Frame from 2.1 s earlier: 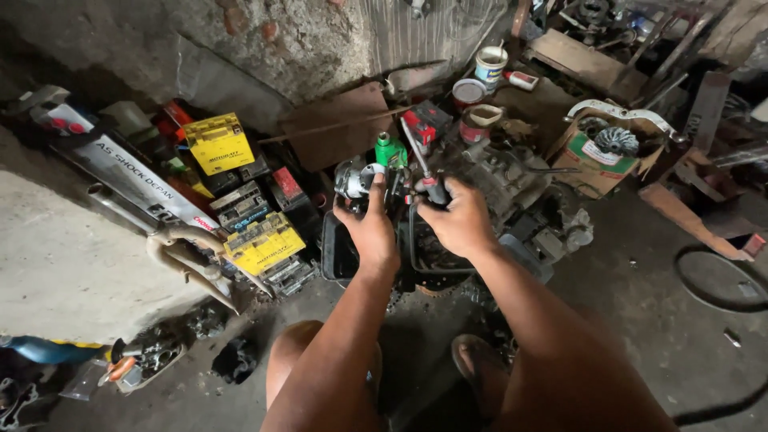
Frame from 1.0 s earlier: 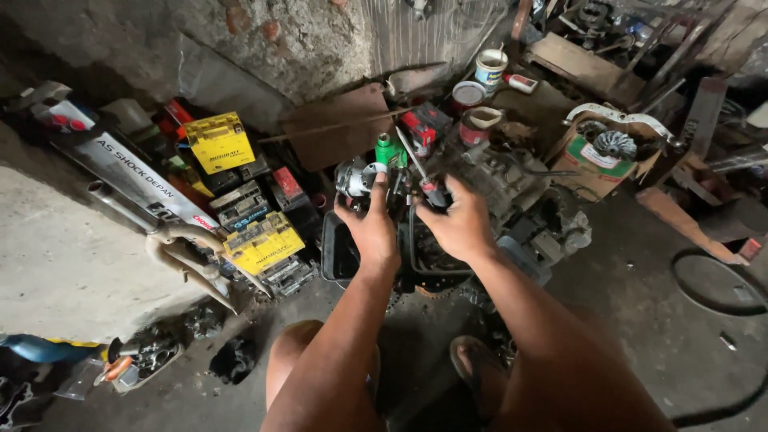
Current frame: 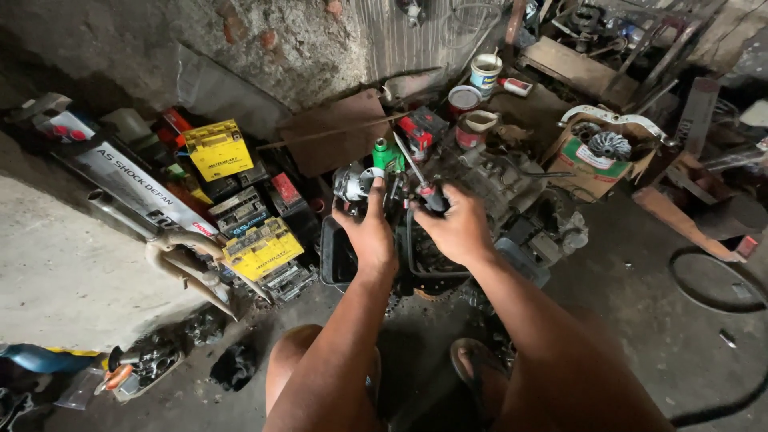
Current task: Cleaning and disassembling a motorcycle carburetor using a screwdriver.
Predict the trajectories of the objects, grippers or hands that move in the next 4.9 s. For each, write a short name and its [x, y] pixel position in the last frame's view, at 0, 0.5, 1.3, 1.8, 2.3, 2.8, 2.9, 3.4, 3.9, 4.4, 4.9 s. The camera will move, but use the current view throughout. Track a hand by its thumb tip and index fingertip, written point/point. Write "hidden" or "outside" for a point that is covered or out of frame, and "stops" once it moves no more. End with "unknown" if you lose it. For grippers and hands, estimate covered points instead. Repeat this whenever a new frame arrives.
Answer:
metal carburetor with black cap: [361, 185] [362, 185] [362, 186] [361, 185] [357, 187] [368, 188] [370, 189] [372, 189] [390, 180] [403, 181] [429, 191]
screwdriver with red and black handle: [420, 179] [421, 179] [420, 182] [421, 180] [439, 170] [441, 198] [440, 201] [440, 180] [443, 165] [466, 155] [472, 161]
left hand: [377, 184]/[338, 201] [377, 183]/[337, 201] [378, 184]/[339, 201] [378, 184]/[338, 201] [368, 174]/[331, 199] [361, 189]/[347, 203] [361, 191]/[349, 205] [353, 179]/[350, 177] [405, 183]/[369, 166] [424, 203]/[369, 161] [440, 220]/[415, 167]
right hand: [415, 210]/[428, 208] [414, 209]/[423, 206] [413, 205]/[427, 212] [416, 208]/[427, 211] [426, 195]/[436, 200] [434, 219]/[442, 218] [432, 221]/[438, 217] [427, 201]/[435, 203] [417, 179]/[434, 193] [430, 184]/[445, 173] [420, 202]/[443, 168]

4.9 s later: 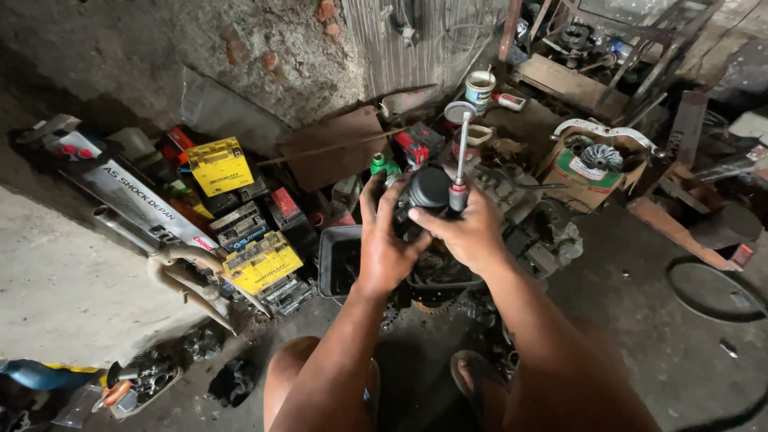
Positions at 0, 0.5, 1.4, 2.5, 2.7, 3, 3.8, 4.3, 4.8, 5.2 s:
metal carburetor with black cap: [420, 202] [410, 201] [406, 223] [359, 200] [358, 200] [363, 203] [373, 206] [380, 210] [394, 219] [379, 209]
screwdriver with red and black handle: [461, 172] [454, 186] [468, 179] [452, 188] [450, 196] [445, 197] [450, 208] [446, 211] [443, 216] [458, 201]
left hand: [431, 229]/[405, 178] [392, 205]/[371, 181] [375, 205]/[404, 201] [311, 192]/[348, 182] [307, 192]/[345, 182] [319, 196]/[351, 185] [338, 205]/[364, 194] [351, 209]/[375, 202] [374, 215]/[388, 206] [345, 200]/[372, 191]
right hand: [411, 213]/[433, 179] [406, 223]/[424, 175] [429, 192]/[436, 183] [444, 205]/[446, 198] [444, 200]/[442, 183] [439, 205]/[435, 189] [449, 218]/[438, 204] [443, 221]/[443, 199] [438, 232]/[445, 209] [445, 208]/[444, 195]

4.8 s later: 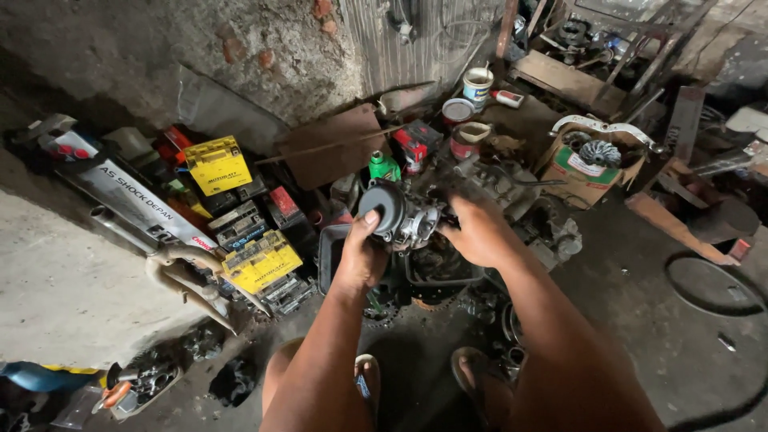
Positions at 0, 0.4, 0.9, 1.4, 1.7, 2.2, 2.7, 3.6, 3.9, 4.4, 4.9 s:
metal carburetor with black cap: [397, 217] [383, 207] [395, 211] [373, 200] [372, 195] [348, 191] [345, 191] [344, 191] [349, 193] [346, 194] [339, 192]
screwdriver with red and black handle: [446, 214] [462, 199] [458, 191] [483, 170] [463, 183] [443, 191] [442, 200] [445, 206] [451, 210] [446, 207] [442, 200]
left hand: [377, 213]/[391, 204] [348, 198]/[375, 189] [358, 198]/[388, 192] [365, 199]/[360, 188] [396, 208]/[350, 179] [373, 188]/[329, 182] [365, 184]/[323, 184] [377, 189]/[313, 180] [389, 193]/[317, 178] [387, 192]/[313, 178] [372, 186]/[303, 180]
right hand: [441, 230]/[448, 207] [448, 206]/[447, 193] [441, 203]/[439, 187] [493, 164]/[482, 157] [454, 191]/[463, 173] [463, 216]/[466, 191] [469, 217]/[465, 195] [476, 211]/[473, 207] [479, 193]/[478, 195] [469, 193]/[479, 185] [461, 203]/[465, 191]

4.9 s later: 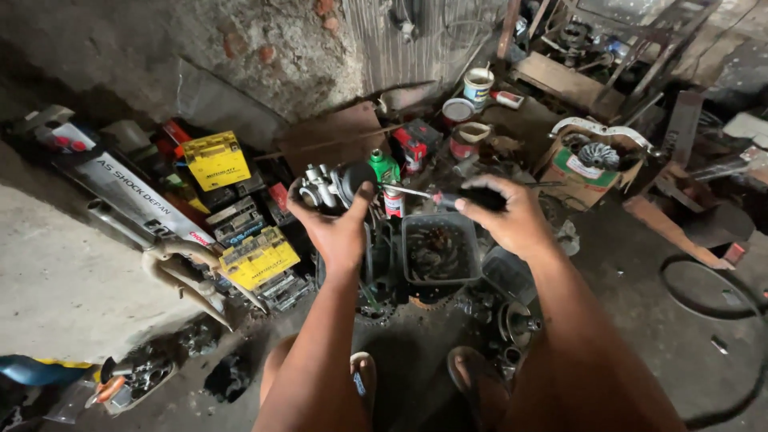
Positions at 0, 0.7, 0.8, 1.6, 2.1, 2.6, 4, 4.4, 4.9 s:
left hand: [371, 183]/[301, 176] [354, 178]/[308, 182] [355, 178]/[309, 183] [365, 182]/[306, 181] [370, 183]/[310, 182] stops

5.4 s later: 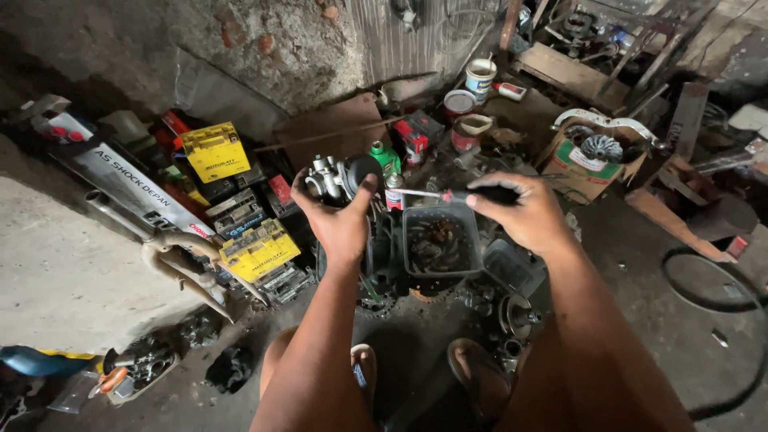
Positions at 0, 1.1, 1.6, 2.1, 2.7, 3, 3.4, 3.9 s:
screwdriver with red and black handle: [449, 197] [450, 196] [448, 206] [461, 200] [459, 182] [458, 184] stops
left hand: [374, 179]/[307, 169] [378, 180]/[309, 168] [396, 191]/[324, 168] [392, 182]/[324, 167] [381, 173]/[315, 167] [381, 176]/[315, 165] [378, 176]/[311, 164] [394, 179]/[319, 157]
right hand: [470, 201]/[470, 189] [473, 202]/[474, 187] [481, 201]/[488, 183] [495, 178]/[503, 176] [494, 163]/[501, 163] [491, 163]/[498, 164] [491, 165]/[497, 167] [495, 165]/[497, 170]

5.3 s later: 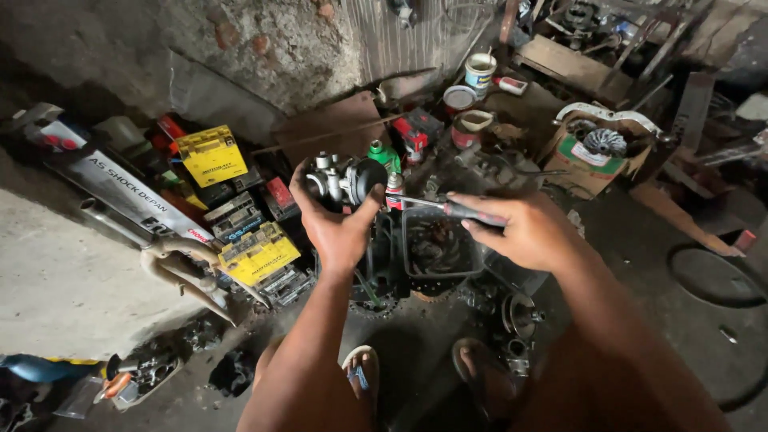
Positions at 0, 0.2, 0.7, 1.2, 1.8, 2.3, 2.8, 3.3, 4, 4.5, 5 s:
screwdriver with red and black handle: [448, 208] [452, 202] [450, 196] [450, 193] [445, 193] [445, 193] [444, 191] [445, 189] [451, 187] [442, 189] [441, 190]
left hand: [383, 188]/[308, 160] [380, 185]/[302, 158] [380, 186]/[304, 164] [373, 181]/[297, 165] [367, 185]/[293, 170] [368, 184]/[292, 168] [368, 181]/[293, 166] [378, 179]/[306, 166] [388, 188]/[312, 165] [379, 184]/[295, 168] [369, 188]/[293, 172]
right hand: [469, 233]/[457, 203] [485, 203]/[478, 187] [484, 193]/[487, 172] [486, 192]/[490, 164] [475, 191]/[483, 161] [496, 172]/[487, 169] [472, 194]/[491, 160] [500, 155]/[497, 175] [489, 167]/[489, 178] [476, 197]/[480, 171] [478, 187]/[475, 178]

